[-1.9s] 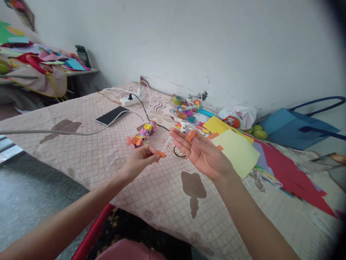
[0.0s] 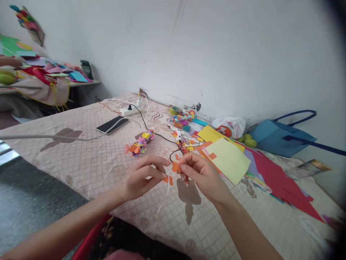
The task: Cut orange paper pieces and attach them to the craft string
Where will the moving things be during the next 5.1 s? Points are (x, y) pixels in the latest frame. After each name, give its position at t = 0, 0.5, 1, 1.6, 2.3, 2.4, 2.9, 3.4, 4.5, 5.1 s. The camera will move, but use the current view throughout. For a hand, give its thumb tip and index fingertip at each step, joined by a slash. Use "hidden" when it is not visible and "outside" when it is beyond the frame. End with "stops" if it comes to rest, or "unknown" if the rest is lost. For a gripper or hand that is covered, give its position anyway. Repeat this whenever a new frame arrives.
white craft string with orange paper pieces: (169, 183) (172, 186) (172, 189) (177, 205) (179, 208) (179, 208) (178, 207) (178, 206) (175, 196) (175, 196)
small orange paper cutout: (176, 168) (182, 175) (182, 175) (184, 195) (179, 197) (179, 197) (178, 197) (177, 197) (173, 188) (173, 187)
left hand: (162, 176)/(165, 182) (166, 179)/(169, 183) (166, 183)/(169, 187) (173, 198)/(175, 201) (175, 201)/(177, 203) (175, 202)/(178, 204) (173, 201)/(176, 202) (173, 200)/(175, 201) (172, 188)/(170, 189) (170, 187)/(169, 190)
right hand: (180, 166)/(180, 167) (184, 170)/(178, 165) (182, 173)/(176, 166) (183, 193)/(184, 179) (178, 200)/(184, 186) (178, 200)/(184, 186) (177, 201)/(182, 187) (176, 200)/(181, 188) (181, 197)/(181, 192) (181, 193)/(179, 192)

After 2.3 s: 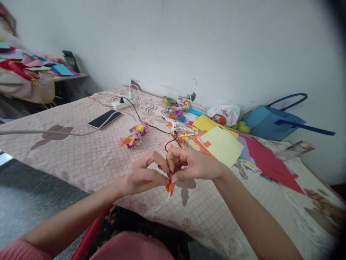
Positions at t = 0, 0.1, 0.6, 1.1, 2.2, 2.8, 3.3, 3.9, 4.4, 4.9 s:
white craft string with orange paper pieces: (170, 191) (170, 190) (170, 190) (170, 189) (167, 181) (168, 181) (169, 181) (169, 182) (170, 182) (172, 179)
small orange paper cutout: (171, 181) (171, 181) (169, 181) (169, 181) (165, 174) (165, 173) (166, 175) (167, 177) (167, 176) (169, 173)
left hand: (167, 185)/(169, 187) (167, 186)/(170, 187) (165, 185)/(168, 186) (166, 184)/(167, 185) (164, 175)/(163, 175) (163, 173)/(162, 176) (165, 174)/(165, 173) (165, 176)/(168, 177) (166, 176)/(164, 172) (166, 173)/(168, 172)
right hand: (169, 184)/(175, 171) (169, 184)/(175, 171) (168, 184)/(174, 172) (167, 184)/(172, 173) (173, 181)/(172, 176) (173, 178)/(171, 176) (176, 178)/(171, 178) (175, 180)/(171, 179) (176, 179)/(172, 179) (177, 176)/(173, 176)

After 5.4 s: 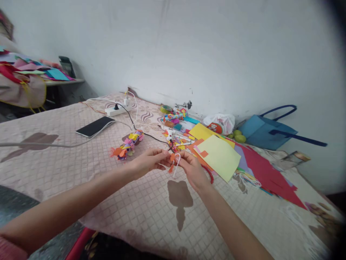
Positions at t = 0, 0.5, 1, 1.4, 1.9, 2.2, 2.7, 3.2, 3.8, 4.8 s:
white craft string with orange paper pieces: (175, 162) (176, 164) (176, 164) (177, 164) (176, 165) (176, 165) (176, 167) (173, 164) (172, 166) (173, 169)
left hand: (170, 152)/(173, 161) (176, 158)/(171, 163) (173, 158)/(167, 165) (165, 148)/(160, 155) (175, 161)/(171, 166) (174, 158)/(171, 165) (174, 158)/(172, 167) (171, 157)/(167, 163) (173, 159)/(169, 164) (175, 162)/(170, 167)
right hand: (176, 157)/(175, 159) (176, 160)/(175, 163) (177, 160)/(176, 163) (179, 160)/(179, 162) (176, 162)/(174, 164) (176, 163)/(175, 166) (176, 163)/(175, 166) (175, 165)/(175, 162) (179, 163)/(180, 160) (177, 166)/(178, 162)

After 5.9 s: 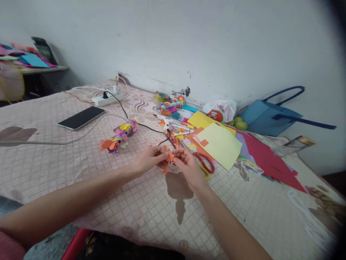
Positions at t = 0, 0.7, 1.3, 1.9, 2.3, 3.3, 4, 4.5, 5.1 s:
left hand: (173, 155)/(166, 159) (173, 158)/(168, 161) (173, 158)/(168, 161) (173, 157)/(172, 161) (173, 160)/(173, 161) (173, 157)/(168, 160) (172, 155)/(169, 159) stops

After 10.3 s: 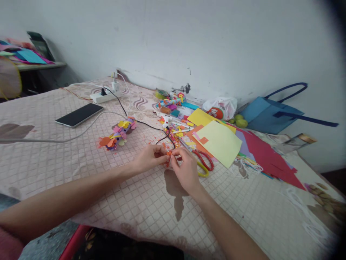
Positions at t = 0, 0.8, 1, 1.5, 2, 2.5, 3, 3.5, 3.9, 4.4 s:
white craft string with orange paper pieces: (169, 157) (170, 156) (171, 156) (169, 160) (170, 155) (170, 139) (165, 113) (167, 103) (192, 64) (189, 72)
left hand: (172, 158)/(168, 160) (171, 154)/(168, 157) (171, 155)/(168, 158) (168, 160)/(165, 162) (168, 161)/(165, 162) (165, 151)/(165, 152) (163, 149)/(162, 150) (164, 157)/(161, 157) (161, 170)/(159, 169) (157, 128)/(158, 123)
right hand: (174, 157)/(172, 158) (175, 151)/(176, 151) (177, 150)/(178, 150) (178, 148)/(172, 142) (198, 131)/(187, 131) (201, 105)/(186, 111) (196, 60)/(178, 78) (201, 30)/(183, 56) outside/(226, 4) outside

